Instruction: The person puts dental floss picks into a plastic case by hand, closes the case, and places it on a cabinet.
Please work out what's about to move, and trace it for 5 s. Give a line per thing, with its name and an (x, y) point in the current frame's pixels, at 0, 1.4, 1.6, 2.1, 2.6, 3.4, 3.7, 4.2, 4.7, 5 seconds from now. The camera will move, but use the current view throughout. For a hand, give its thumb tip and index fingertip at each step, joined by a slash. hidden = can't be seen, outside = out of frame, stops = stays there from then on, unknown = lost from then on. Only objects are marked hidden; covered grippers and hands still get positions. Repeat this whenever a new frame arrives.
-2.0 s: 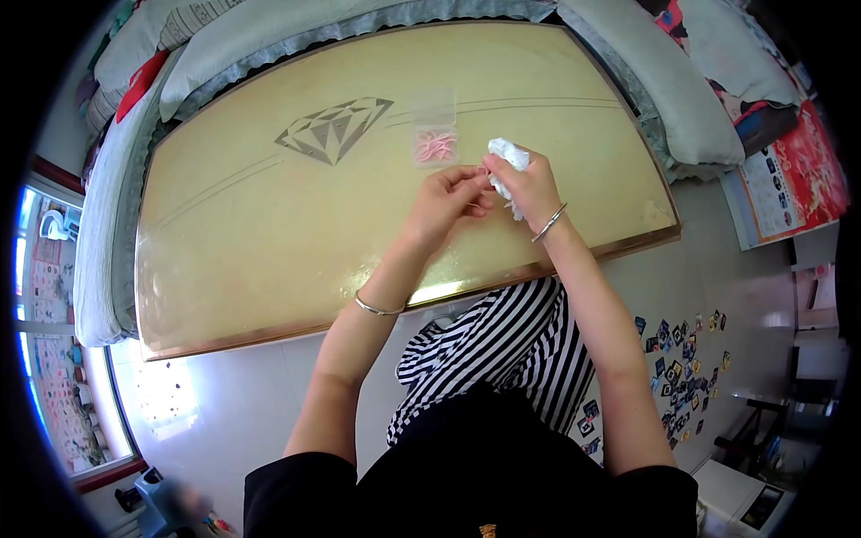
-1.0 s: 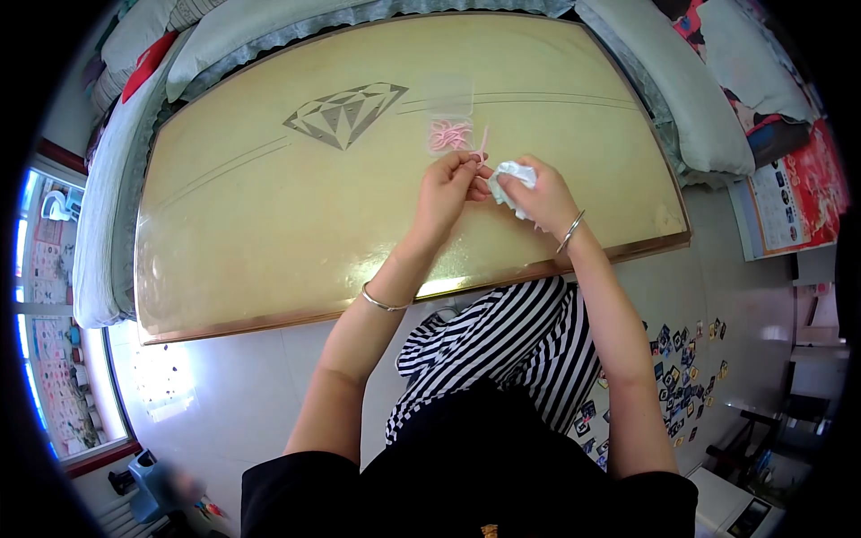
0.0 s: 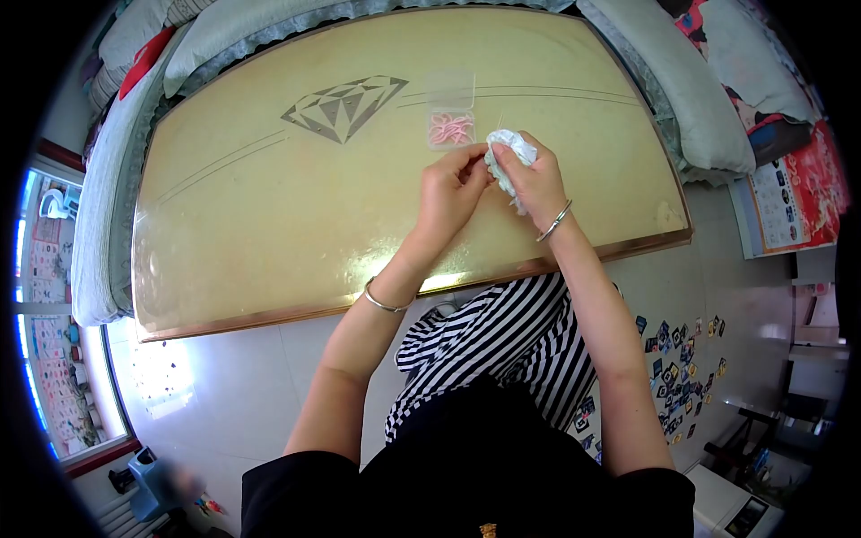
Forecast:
crumpled white tissue: (509, 155) (520, 164) (521, 161) (519, 169) (509, 177) (489, 132) (484, 147) (485, 149) (478, 152) (477, 153)
pink dental floss pick: (487, 148) hidden (466, 153) (480, 154) (485, 194) (449, 129) hidden hidden hidden hidden
left hand: (484, 164)/(487, 147) (478, 155)/(474, 159) (467, 159)/(453, 161) (478, 165)/(469, 168) (488, 194)/(487, 195) (442, 135)/(443, 131) (442, 141)/(445, 134) (424, 138)/(422, 133) (433, 132)/(431, 125) (432, 135)/(437, 128)
right hand: (497, 147)/(494, 151) (508, 158)/(505, 160) (511, 158)/(508, 158) (504, 164)/(504, 166) (495, 171)/(499, 179) (481, 128)/(479, 126) (480, 146)/(475, 133) (478, 150)/(476, 136) (473, 154)/(470, 144) (472, 155)/(467, 146)

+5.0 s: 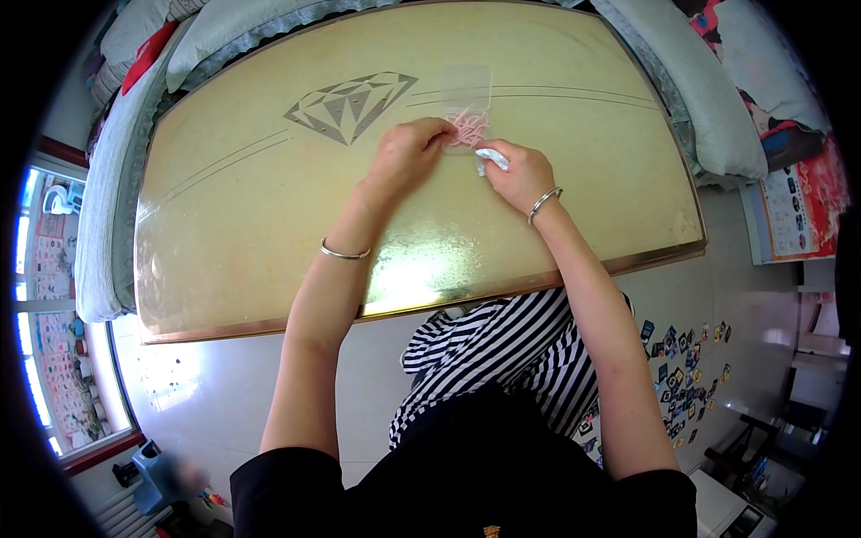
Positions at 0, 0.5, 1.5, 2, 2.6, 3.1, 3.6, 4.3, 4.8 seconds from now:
crumpled white tissue: (491, 159) (496, 154) (489, 157) (490, 160) (498, 155) (502, 144) (515, 137) (512, 132) (499, 182)
left hand: (443, 139)/(449, 131) (466, 137)/(467, 121) (425, 134)/(439, 130) (430, 137)/(443, 132) (434, 135)/(445, 124) (467, 153)/(465, 125) (453, 125)/(455, 101) (446, 102)/(447, 92) (449, 165)/(457, 143)
right hand: (486, 161)/(481, 151) (492, 160)/(497, 126) (489, 161)/(481, 130) (486, 163)/(479, 149) (495, 161)/(486, 141) (497, 149)/(484, 113) (509, 139)/(500, 105) (508, 137)/(500, 97) (500, 189)/(496, 143)

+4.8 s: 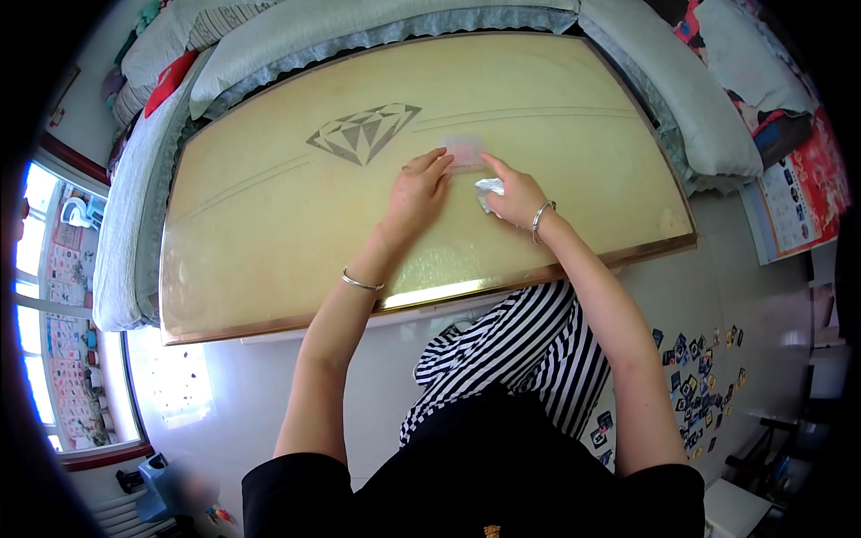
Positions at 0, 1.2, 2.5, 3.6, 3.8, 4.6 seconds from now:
clear plastic floss pick case: (464, 153) (462, 154) (465, 154) (459, 161) (461, 158) (542, 22)
crumpled white tissue: (490, 190) (487, 189) (513, 176) (510, 149) (508, 147) (637, 56)
left hand: (446, 176)/(452, 158) (451, 181)/(438, 143) (473, 178)/(454, 123) (457, 160)/(444, 157) (460, 158)/(451, 157) (531, 11)/(532, 29)
right hand: (490, 195)/(485, 157) (488, 198)/(489, 158) (508, 172)/(504, 172) (499, 150)/(495, 147) (494, 147)/(495, 143) (593, 26)/(588, 50)

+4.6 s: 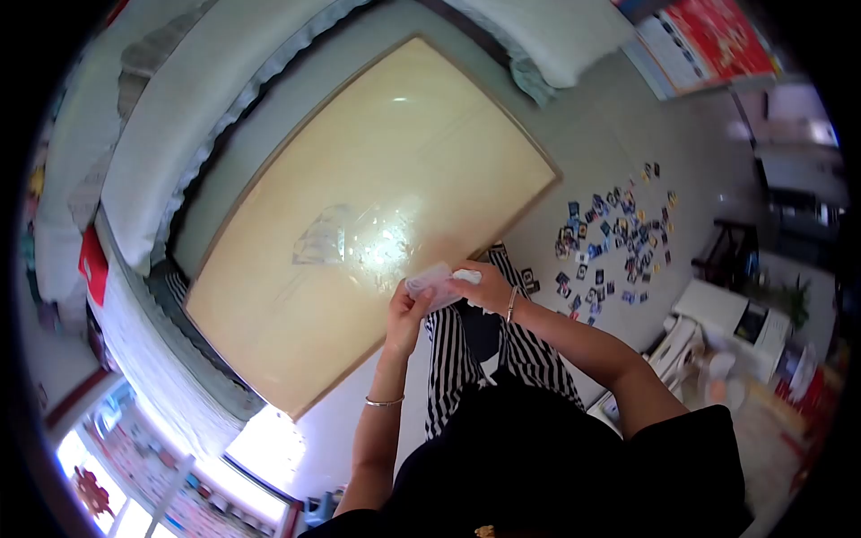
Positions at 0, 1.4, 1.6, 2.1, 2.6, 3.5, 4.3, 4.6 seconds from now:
clear plastic floss pick case: (432, 286) (625, 491) (609, 507) outside outside outside (517, 535) (516, 533)
crumpled white tissue: (467, 277) (626, 510) (605, 523) outside outside outside outside outside
left hand: (429, 293)/(428, 284) (633, 503)/(635, 497) (618, 520)/(618, 516) outside outside outside (519, 537)/(523, 536) (518, 536)/(521, 535)
right hand: (449, 284)/(449, 282) (631, 505)/(629, 504) (612, 519)/(608, 517) outside outside outside outside outside/(512, 537)

